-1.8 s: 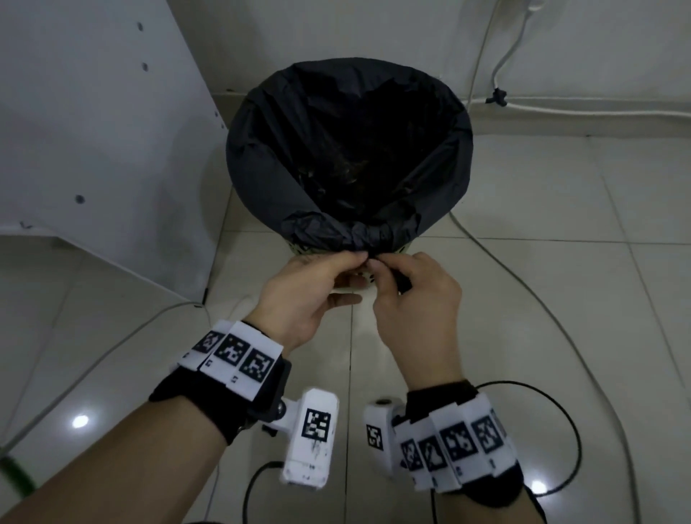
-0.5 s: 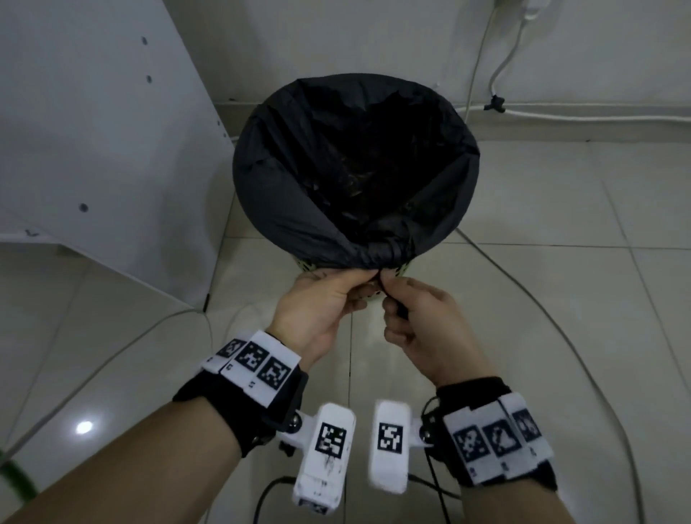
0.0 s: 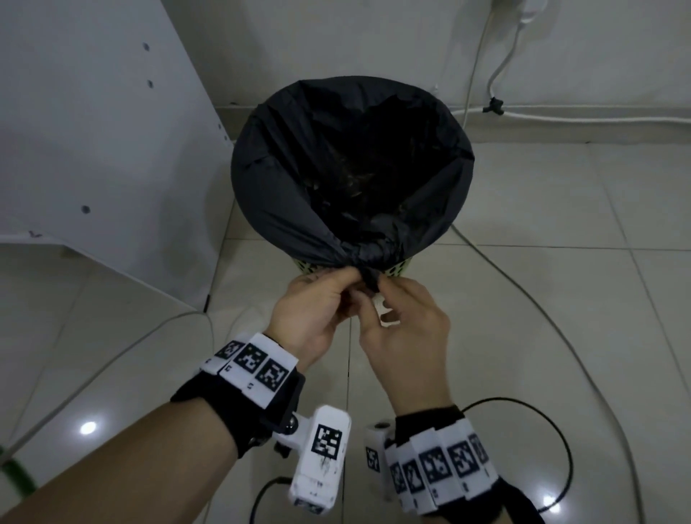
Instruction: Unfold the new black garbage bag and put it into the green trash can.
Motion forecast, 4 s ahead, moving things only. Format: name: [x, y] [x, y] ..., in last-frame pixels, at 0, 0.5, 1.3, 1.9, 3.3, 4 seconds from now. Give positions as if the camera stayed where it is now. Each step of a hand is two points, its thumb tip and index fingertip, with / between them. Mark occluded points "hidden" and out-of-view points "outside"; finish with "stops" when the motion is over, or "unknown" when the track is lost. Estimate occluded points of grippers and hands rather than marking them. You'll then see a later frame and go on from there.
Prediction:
black garbage bag: [353, 172] [357, 174] [366, 172] [359, 175] [369, 167] [373, 161]
green perforated trash can: [313, 268] [318, 274] [323, 267] [371, 280] [362, 279] [360, 273]
left hand: [365, 275]/[371, 274] [372, 276]/[377, 271] [378, 262]/[392, 270] [372, 244]/[383, 256] [322, 223]/[334, 233] [329, 204]/[334, 213]
right hand: [366, 294]/[369, 276] [387, 273]/[385, 279] [405, 270]/[396, 269] [408, 245]/[396, 257] [411, 248]/[407, 239] [401, 222]/[393, 219]

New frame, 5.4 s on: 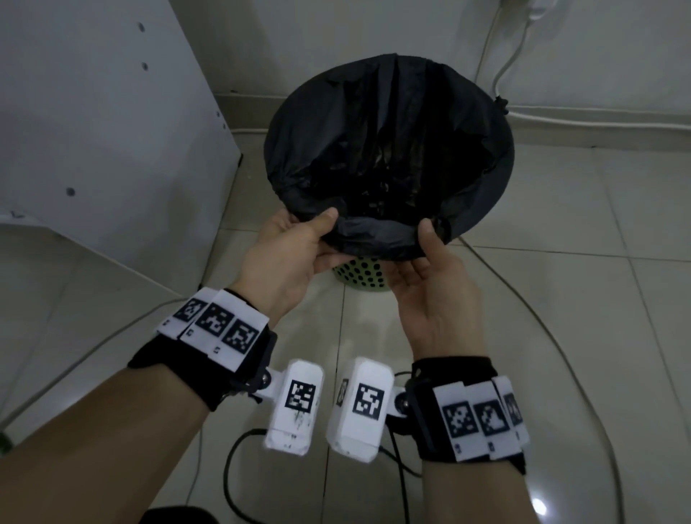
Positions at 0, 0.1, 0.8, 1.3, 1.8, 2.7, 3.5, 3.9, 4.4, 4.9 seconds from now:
black garbage bag: [389, 157] [391, 157] [394, 161] [404, 156] [402, 157] [402, 157] [400, 157] [414, 160] [399, 159] [385, 163]
green perforated trash can: [364, 271] [365, 271] [372, 273] [364, 266] [369, 269] [370, 267] [376, 271] [381, 272] [356, 270] [357, 276]
left hand: [334, 211]/[335, 202] [337, 210]/[334, 201] [320, 211]/[310, 205] [333, 205]/[325, 200] [325, 203]/[335, 204] [320, 198]/[332, 200] [333, 208]/[335, 203] [345, 206]/[344, 198] [365, 226]/[348, 223] [324, 222]/[328, 204]
right hand: [427, 224]/[412, 223] [417, 224]/[409, 221] [434, 250]/[431, 232] [468, 221]/[417, 224] [436, 227]/[428, 222] [438, 255]/[426, 233] [429, 247]/[426, 239] [458, 251]/[440, 240] [391, 237]/[376, 233] [416, 231]/[399, 235]

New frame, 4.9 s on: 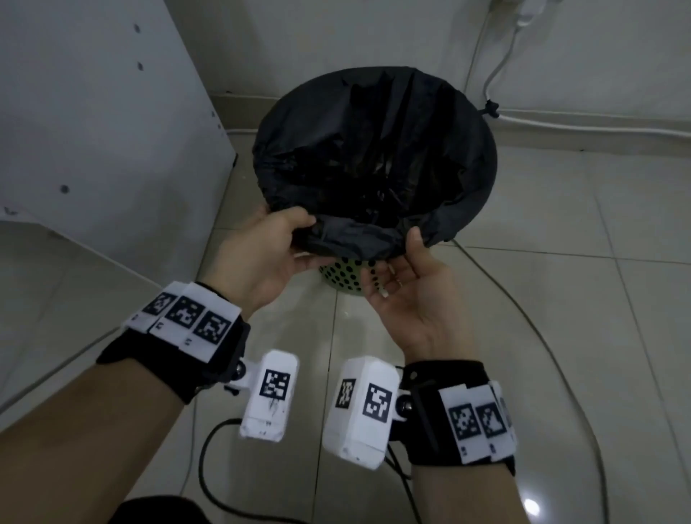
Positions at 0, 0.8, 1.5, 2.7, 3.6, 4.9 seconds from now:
black garbage bag: [375, 163] [367, 154] [381, 162] [389, 153] [370, 155] [385, 159]
green perforated trash can: [348, 273] [347, 265] [347, 269] [363, 263] [356, 267] [345, 273]
left hand: [315, 220]/[319, 203] [315, 213]/[305, 196] [316, 216]/[306, 204] [335, 210]/[328, 203] [331, 206]/[342, 223] [342, 227]/[351, 225]
right hand: [404, 229]/[388, 233] [398, 225]/[389, 224] [399, 225]/[388, 232] [428, 222]/[412, 231] [386, 253]/[385, 241] [394, 235]/[377, 236]

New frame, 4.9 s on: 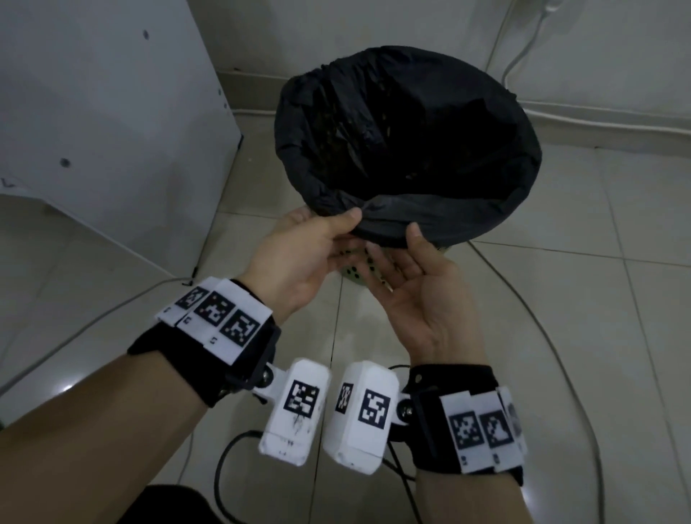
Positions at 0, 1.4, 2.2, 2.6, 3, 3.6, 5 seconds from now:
black garbage bag: [407, 146] [419, 148] [424, 147] [428, 146] [426, 147] [424, 141] [405, 142]
green perforated trash can: [358, 264] [365, 257] [369, 263] [375, 263] [375, 263] [382, 261] [362, 263]
left hand: [358, 215]/[366, 214] [357, 199]/[351, 210] [348, 202]/[346, 201] [361, 191]/[349, 197] [352, 203]/[345, 194] [354, 196]/[348, 194] [342, 203]/[337, 195]
right hand: [413, 226]/[393, 226] [415, 224]/[405, 223] [429, 228]/[412, 232] [428, 226]/[421, 222] [437, 251]/[430, 236] [449, 252]/[453, 241] [414, 226]/[399, 225]

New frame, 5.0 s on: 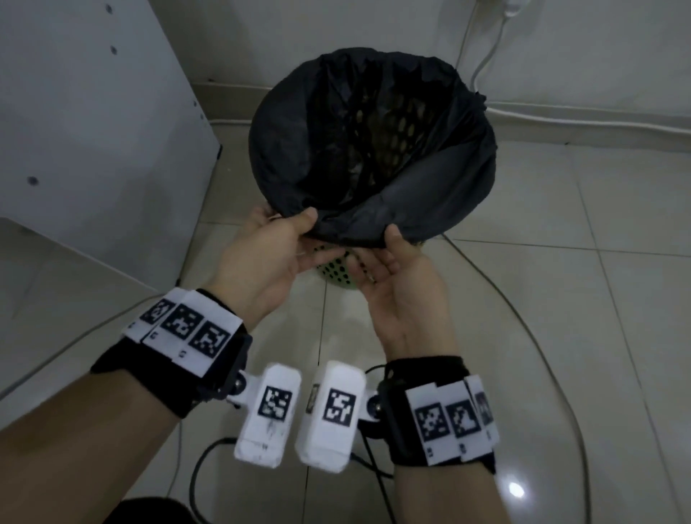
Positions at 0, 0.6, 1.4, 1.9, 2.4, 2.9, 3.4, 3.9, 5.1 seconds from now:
black garbage bag: [373, 147] [371, 150] [378, 160] [379, 149] [375, 147] [382, 146] [391, 159] [381, 151] [401, 248]
green perforated trash can: [338, 267] [333, 265] [339, 271] [347, 268] [353, 263] [352, 263] [336, 267] [342, 264] [400, 272]
left hand: [315, 209]/[311, 201] [313, 212]/[321, 210] [296, 201]/[290, 190] [325, 212]/[333, 216] [325, 200]/[333, 208] [324, 197]/[331, 206] [306, 189]/[298, 195] [325, 209]/[320, 201] [314, 228]/[331, 177]
right hand: [386, 228]/[372, 228] [385, 227]/[368, 232] [401, 233]/[389, 235] [394, 244]/[384, 232] [403, 244]/[401, 235] [403, 217]/[391, 214] [392, 233]/[379, 238] [417, 242]/[385, 236] [415, 130]/[413, 144]

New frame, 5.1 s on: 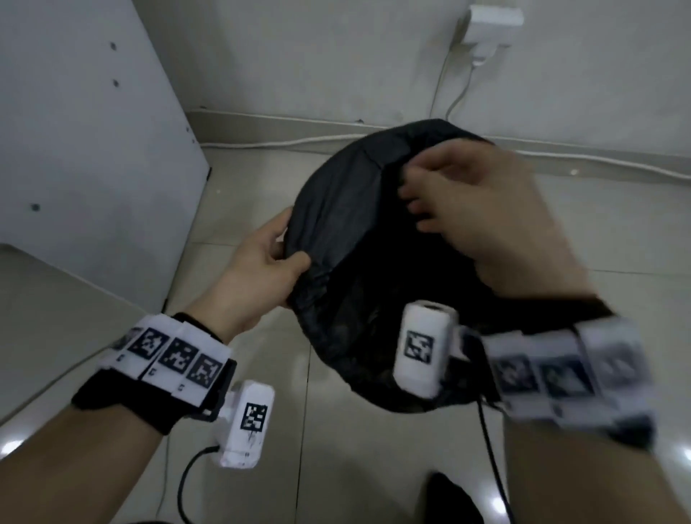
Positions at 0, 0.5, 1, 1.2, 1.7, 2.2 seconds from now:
black garbage bag: [389, 270] [454, 355] [468, 360] [442, 341] [297, 205] [293, 167]
green perforated trash can: [389, 292] [449, 365] [453, 366] [431, 351] [298, 307] [291, 267]
left hand: [309, 252]/[327, 208] [319, 307]/[341, 249] [334, 305]/[355, 247] [312, 294]/[330, 237] [211, 236]/[213, 207] [209, 214]/[207, 195]

